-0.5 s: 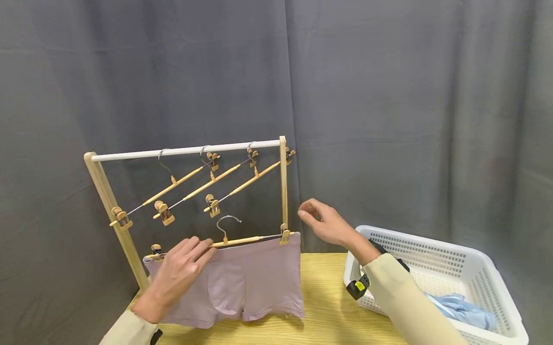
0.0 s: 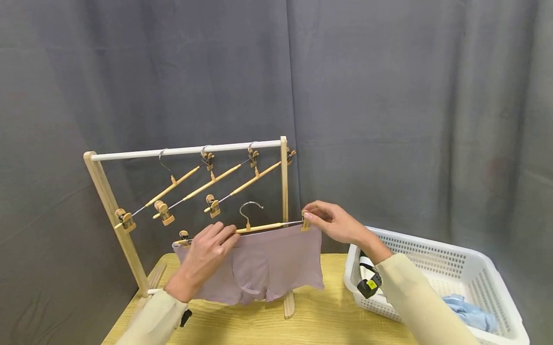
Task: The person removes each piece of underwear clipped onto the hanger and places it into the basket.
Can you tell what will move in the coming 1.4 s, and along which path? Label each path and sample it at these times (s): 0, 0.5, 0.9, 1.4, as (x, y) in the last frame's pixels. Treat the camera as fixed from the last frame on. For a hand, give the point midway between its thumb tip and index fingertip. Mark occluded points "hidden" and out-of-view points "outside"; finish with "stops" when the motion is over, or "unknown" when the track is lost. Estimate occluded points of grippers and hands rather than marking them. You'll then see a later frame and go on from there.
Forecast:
purple boxer briefs: (251, 265) (267, 261) (274, 262) (279, 265)
wooden clip hanger: (248, 229) (263, 224) (271, 226) (275, 229)
left hand: (239, 231) (254, 226) (261, 228) (266, 230)
right hand: (304, 213) (315, 211) (321, 214) (324, 217)

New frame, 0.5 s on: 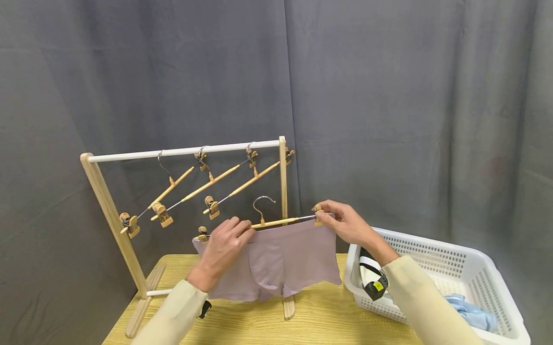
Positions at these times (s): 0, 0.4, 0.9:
purple boxer briefs: (266, 262) (274, 262) (279, 266)
wooden clip hanger: (263, 224) (270, 227) (275, 229)
left hand: (253, 227) (261, 229) (265, 231)

